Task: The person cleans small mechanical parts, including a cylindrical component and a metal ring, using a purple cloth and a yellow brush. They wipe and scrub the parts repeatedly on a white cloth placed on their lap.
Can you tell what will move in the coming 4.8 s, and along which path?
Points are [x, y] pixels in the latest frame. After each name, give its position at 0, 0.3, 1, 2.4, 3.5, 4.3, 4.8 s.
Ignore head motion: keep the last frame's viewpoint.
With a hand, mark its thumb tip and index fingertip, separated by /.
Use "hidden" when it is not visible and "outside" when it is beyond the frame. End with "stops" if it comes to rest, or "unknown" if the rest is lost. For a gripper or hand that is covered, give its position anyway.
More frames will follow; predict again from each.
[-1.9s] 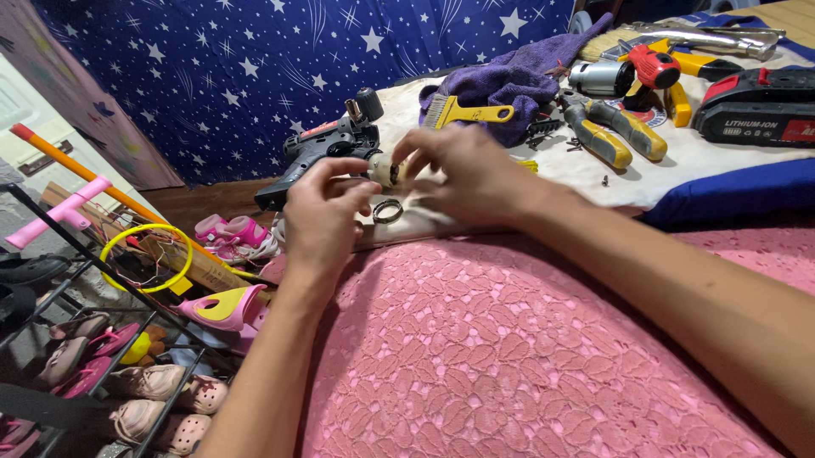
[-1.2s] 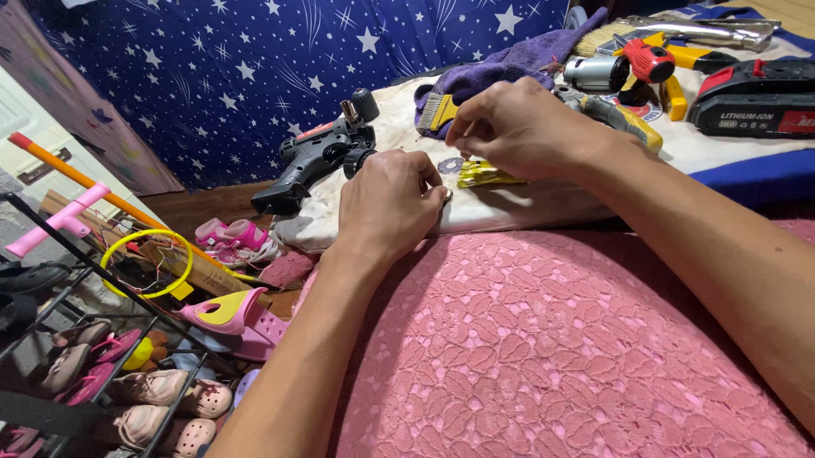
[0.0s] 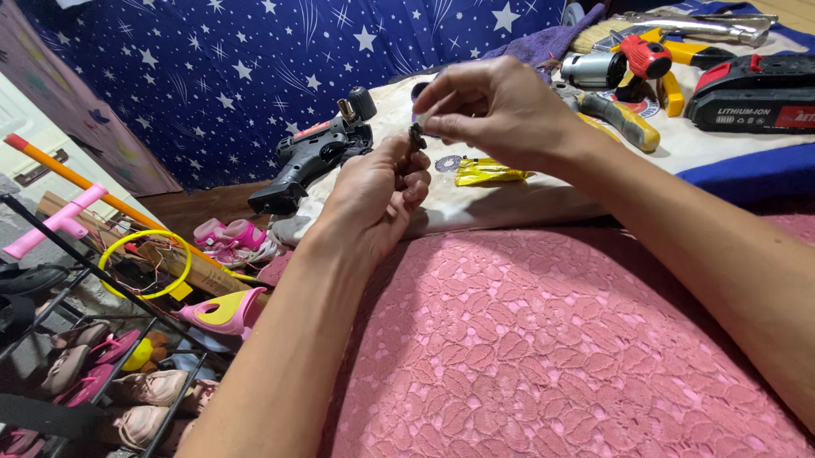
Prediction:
round metal gear carrier plate: [416, 135] [422, 145] [408, 149] [412, 150] [411, 149] [383, 140] [382, 136]
small metal gear: [419, 129] [423, 135] hidden [454, 194] stops
small metal gear: hidden hidden hidden hidden hidden [429, 232] [428, 188]
left hand: [403, 135]/[416, 150] [412, 136]/[422, 156] [397, 149]/[413, 166] [408, 149]/[415, 170] [397, 146]/[414, 163] [370, 139]/[388, 154] [371, 135]/[388, 152]
right hand: [427, 126]/[417, 115] [427, 142]/[420, 134] [447, 174]/[435, 168] [433, 148]/[432, 137] [483, 117]/[508, 95] [436, 240]/[408, 231] [435, 190]/[430, 186]

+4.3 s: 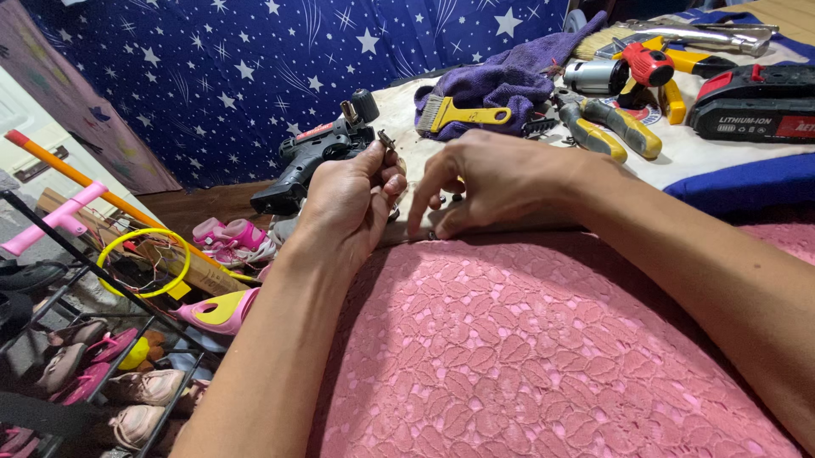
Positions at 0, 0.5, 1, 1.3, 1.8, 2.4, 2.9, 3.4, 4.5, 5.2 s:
round metal gear carrier plate: [386, 141] [385, 137] [399, 132] [412, 130] [423, 131] [436, 122] [451, 112] hidden hidden hidden
small metal gear: [430, 234] [430, 189] [430, 188] [430, 188] hidden hidden hidden hidden hidden hidden
yellow foil packet: hidden hidden [489, 175] [496, 166] [540, 162] stops
purple cloth: [500, 81] [500, 81] [500, 81] [500, 81] [487, 81] [469, 87] [473, 89] [470, 91] [472, 92] [490, 79]
left hand: [373, 140]/[391, 155] [373, 136]/[390, 153] [388, 131]/[405, 144] [400, 128]/[417, 143] [415, 130]/[430, 145] [431, 123]/[442, 140] [447, 108]/[459, 123] [467, 108]/[479, 111] [473, 110]/[469, 110] [480, 104]/[473, 102]
right hand: [438, 242]/[410, 232] [438, 191]/[432, 187] [482, 177]/[485, 153] [498, 157]/[489, 136] [498, 126]/[509, 100] [475, 120]/[483, 118] [486, 79]/[496, 79] [470, 102]/[464, 91] [487, 108]/[489, 87] [490, 108]/[494, 90]

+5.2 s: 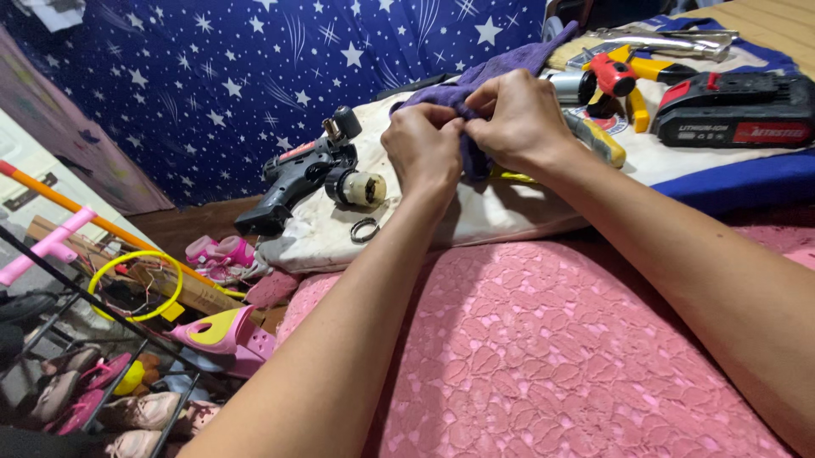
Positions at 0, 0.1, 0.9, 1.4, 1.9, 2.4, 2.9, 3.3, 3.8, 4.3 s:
left hand: [458, 119]/[452, 117] [455, 120]/[450, 115] [454, 118]/[449, 119] [452, 110]/[448, 128] [451, 126]/[450, 121] [449, 122]/[448, 130] [449, 112]/[452, 112] [449, 107]/[448, 107] [450, 116]/[447, 119] [441, 119]/[454, 110]
right hand: [468, 122]/[472, 104] [466, 123]/[475, 107] [465, 112]/[469, 100] [459, 104]/[471, 103] [460, 119]/[468, 117] [461, 121]/[470, 118] [462, 115]/[467, 110] [459, 106]/[469, 109] [453, 108]/[467, 99] [481, 105]/[471, 103]

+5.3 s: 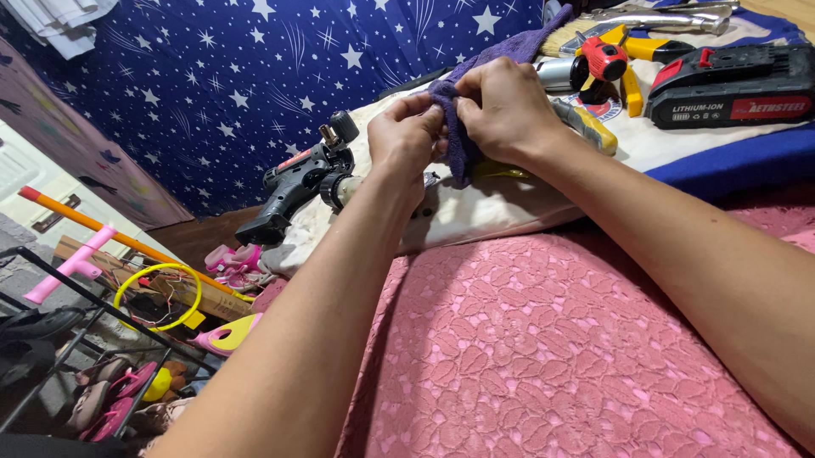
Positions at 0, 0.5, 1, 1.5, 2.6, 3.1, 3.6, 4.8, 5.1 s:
round metal gear carrier plate: hidden hidden [437, 102] [437, 106] [449, 202] stops
purple cloth: [451, 97] [445, 97] [463, 103] [461, 105] [451, 114] [450, 111] [448, 113] [468, 111] [463, 90]
left hand: [443, 103]/[443, 97] [438, 115]/[441, 116] [435, 103]/[447, 105] [429, 111]/[439, 114] [423, 182]/[437, 175] [422, 212]/[419, 203] [418, 169]/[416, 181] [459, 122]/[451, 114] [444, 124]/[442, 115]
right hand: [456, 99]/[458, 89] [448, 98]/[450, 93] [475, 84]/[475, 79] [455, 88]/[480, 107] [466, 104]/[461, 107] [474, 119]/[455, 124] [464, 123]/[452, 100] [458, 90]/[479, 116] [454, 108]/[457, 123]

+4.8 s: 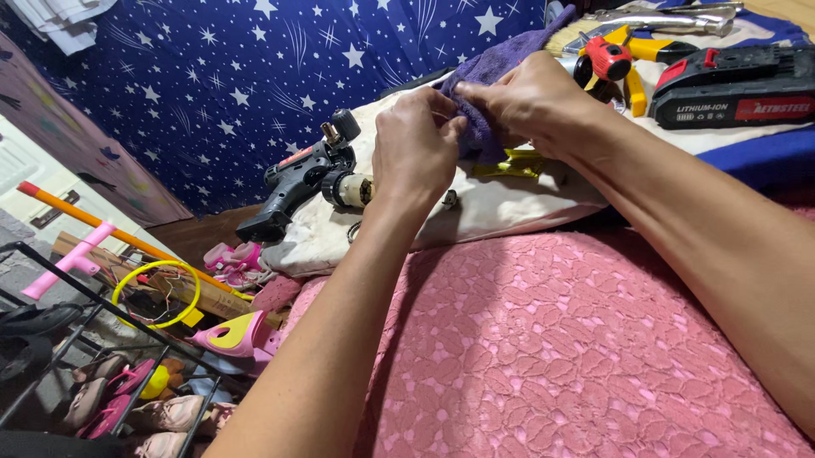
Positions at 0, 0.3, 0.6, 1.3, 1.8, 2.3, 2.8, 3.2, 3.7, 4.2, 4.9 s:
purple cloth: [472, 108] [467, 86] [470, 107] [473, 101] [476, 73] [475, 72] [472, 72] [462, 97] stops
left hand: [463, 119]/[454, 110] [448, 121]/[446, 112] [459, 118]/[449, 108] [449, 98]/[448, 99] [450, 107]/[442, 105] [445, 114]/[433, 113] [438, 118]/[432, 109] [434, 108]/[426, 111] [444, 117]/[439, 112] [445, 117]/[443, 107] [431, 111]/[445, 126]
right hand: [463, 86]/[483, 113] [458, 105]/[461, 120] [454, 86]/[451, 107] [466, 83]/[455, 101] [458, 89]/[449, 111] [456, 90]/[450, 110] [458, 88]/[451, 111] [465, 85]/[459, 108] [462, 103]/[455, 116] [477, 120]/[472, 133] [465, 100]/[467, 114]

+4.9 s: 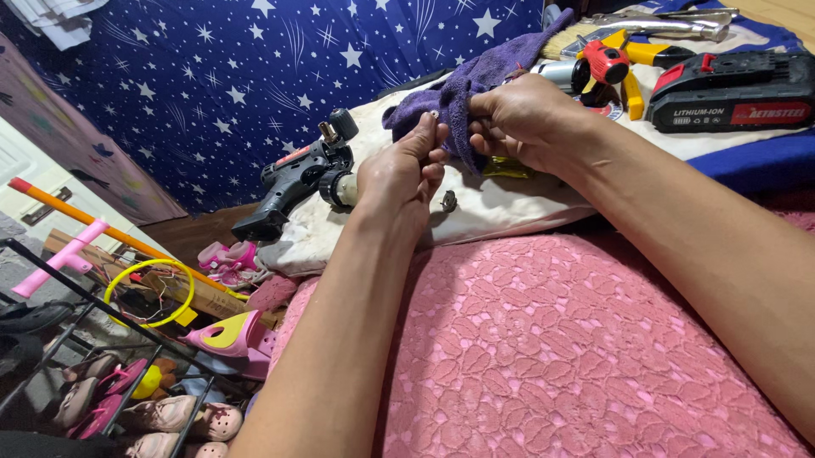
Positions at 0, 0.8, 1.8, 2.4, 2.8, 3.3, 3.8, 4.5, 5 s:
small metal gear: [434, 114] hidden [436, 209] [436, 209] [436, 209] hidden hidden hidden hidden
purple cloth: [457, 99] [453, 106] [457, 106] [468, 90] [468, 91] [467, 88] [468, 82] [466, 87] [462, 90]
left hand: [429, 114]/[442, 128] [422, 188]/[424, 187] [420, 211]/[406, 210] [450, 108]/[441, 108] [453, 118]/[438, 106] [448, 121]/[441, 122] [442, 131]/[436, 118] [440, 119]/[435, 114] [445, 123]/[440, 118]
right hand: [462, 103]/[464, 117] [474, 94]/[474, 110] [484, 100]/[488, 104] [467, 107]/[466, 115] [468, 106]/[473, 116] [466, 108]/[461, 108] [458, 116]/[457, 119] stops

